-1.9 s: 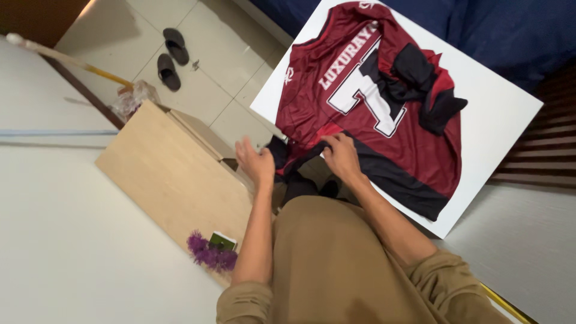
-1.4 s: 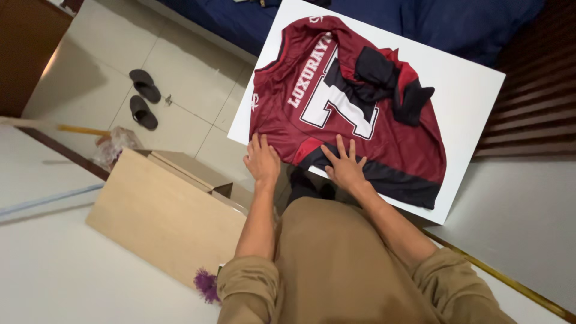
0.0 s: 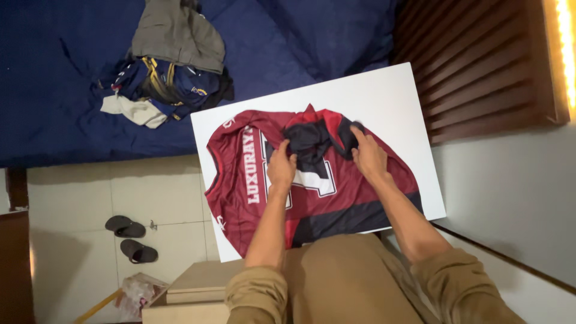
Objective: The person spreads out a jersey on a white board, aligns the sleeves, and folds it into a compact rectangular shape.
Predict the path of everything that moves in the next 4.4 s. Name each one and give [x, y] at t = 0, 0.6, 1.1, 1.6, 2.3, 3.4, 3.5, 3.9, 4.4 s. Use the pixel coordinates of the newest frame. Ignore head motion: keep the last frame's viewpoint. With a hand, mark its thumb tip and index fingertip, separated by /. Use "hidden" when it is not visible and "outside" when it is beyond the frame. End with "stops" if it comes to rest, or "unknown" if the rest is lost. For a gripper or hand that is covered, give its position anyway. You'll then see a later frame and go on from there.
maroon and black jersey: [306, 180] [305, 148] [310, 147] [309, 154] [308, 167] [301, 177] [300, 177] [300, 167] [304, 164]
left hand: [295, 155]/[287, 139] [279, 88]/[271, 73] [282, 139]/[271, 121] [268, 172]/[255, 156] [273, 178]/[262, 161] [218, 167]/[198, 154] [216, 166]/[196, 153] [223, 160]/[203, 146] [304, 132]/[297, 112]
right hand: [356, 150]/[356, 129] [379, 98]/[384, 82] [361, 116]/[370, 95] [345, 169]/[347, 149] [336, 172]/[340, 152] [264, 164]/[259, 142] [263, 164]/[258, 142] [265, 153]/[259, 133] [351, 116]/[355, 100]

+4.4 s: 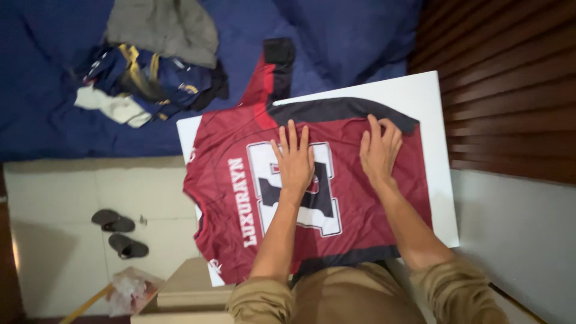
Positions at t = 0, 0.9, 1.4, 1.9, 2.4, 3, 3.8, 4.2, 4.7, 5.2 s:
maroon and black jersey: [311, 184] [325, 167] [325, 166] [327, 172] [326, 173] [331, 181] [332, 213] [329, 208] [323, 207] [323, 193]
left hand: [311, 149]/[305, 127] [345, 117]/[340, 92] [349, 111]/[345, 85] [319, 100]/[322, 79] [311, 103]/[315, 95] [300, 108]/[307, 104] [305, 189]/[313, 185] [310, 198]/[316, 192] [333, 179]/[335, 169] [339, 168]/[339, 144]
right hand: [365, 135]/[370, 117] [390, 116]/[402, 91] [394, 110]/[407, 85] [388, 95]/[384, 74] [390, 91]/[382, 79] [424, 109]/[411, 96] [432, 177]/[421, 164] [427, 190]/[415, 178] [391, 179]/[389, 158] [385, 156]/[390, 133]

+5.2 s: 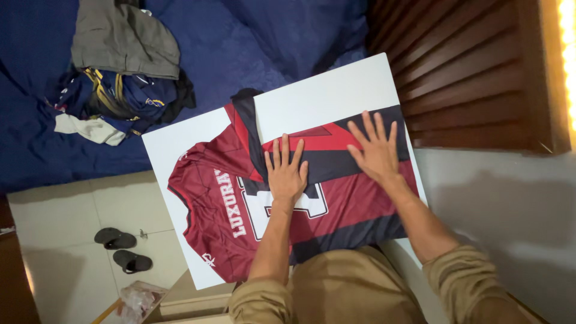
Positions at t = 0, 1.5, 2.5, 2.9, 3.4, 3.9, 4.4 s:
maroon and black jersey: [292, 191] [294, 188] [282, 191] [278, 189] [265, 208] [280, 203] [269, 207]
left hand: [306, 163]/[301, 141] [304, 152]/[282, 126] [210, 149]/[193, 133] [186, 153]/[181, 145] [176, 207]/[172, 203] [190, 218]/[187, 211] [162, 186]/[159, 185]
right hand: [349, 146]/[350, 122] [350, 136]/[352, 110] [272, 156]/[268, 142] [251, 157]/[256, 144] [257, 176]/[255, 166] [276, 185]/[276, 177] [200, 210]/[189, 204]

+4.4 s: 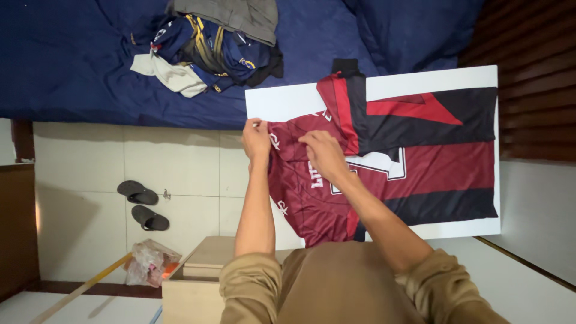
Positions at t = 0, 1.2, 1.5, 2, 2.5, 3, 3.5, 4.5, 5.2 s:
maroon and black jersey: [373, 162] [367, 155] [370, 154] [374, 154] [381, 159] [388, 170] [396, 185] [407, 203] [405, 206]
left hand: [263, 123]/[258, 122] [274, 128]/[271, 117] [283, 141]/[274, 119] [311, 137]/[307, 120] [313, 111]/[310, 110] [342, 158]/[335, 151] [326, 184]/[324, 184] [349, 236]/[345, 234] [354, 234]/[357, 226]
right hand: [309, 149]/[301, 140] [299, 142]/[288, 120] [308, 145]/[305, 122] [357, 118]/[371, 103] [355, 133]/[352, 126] [357, 134]/[348, 141] [363, 176]/[361, 172] [384, 247]/[372, 233] [387, 237]/[376, 223]

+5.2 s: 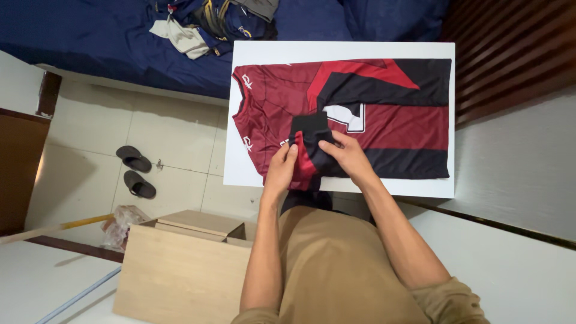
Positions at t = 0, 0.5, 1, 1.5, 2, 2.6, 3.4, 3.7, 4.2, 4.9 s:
maroon and black jersey: [342, 121] [342, 122] [342, 120] [343, 123] [345, 125] [347, 124] [346, 125] [346, 120] [343, 107] [342, 100]
left hand: [295, 147]/[302, 146] [283, 128]/[287, 123] [284, 146]/[274, 138] [293, 167]/[288, 164] [297, 179]/[288, 167] [298, 180]/[289, 168] [297, 177]/[298, 163] [310, 152]/[311, 141] [300, 104]/[306, 71] [316, 61]/[310, 58]
right hand: [321, 145]/[315, 136] [310, 141]/[306, 120] [316, 155]/[322, 142] [325, 162]/[329, 153] [334, 164]/[334, 159] [332, 167]/[335, 165] [336, 159]/[335, 146] [315, 159]/[308, 137] [344, 86]/[336, 82] [373, 67]/[368, 68]

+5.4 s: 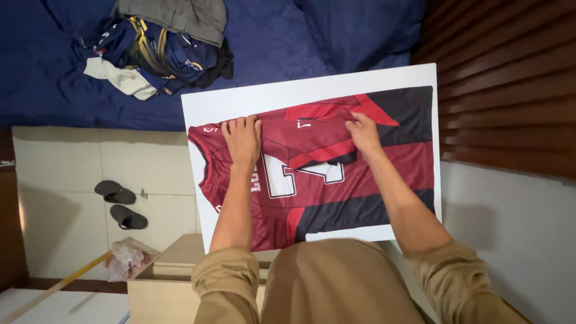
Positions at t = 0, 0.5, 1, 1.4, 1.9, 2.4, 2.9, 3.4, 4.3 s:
maroon and black jersey: [315, 167] [319, 164] [319, 162] [320, 162] [315, 161] [315, 165] [306, 172] [300, 172] [295, 172]
left hand: [259, 122]/[254, 119] [289, 134]/[286, 115] [295, 143]/[291, 120] [294, 143]/[289, 121] [272, 133]/[258, 113] [222, 134]/[217, 117] [210, 140]/[210, 136] [209, 145]/[208, 142] [204, 143]/[206, 140]
right hand: [347, 123]/[348, 115] [349, 125]/[356, 105] [317, 143]/[316, 122] [324, 143]/[323, 121] [328, 138]/[332, 113] [286, 139]/[281, 127] [255, 143]/[258, 141] [248, 143]/[249, 139] [237, 144]/[232, 137]

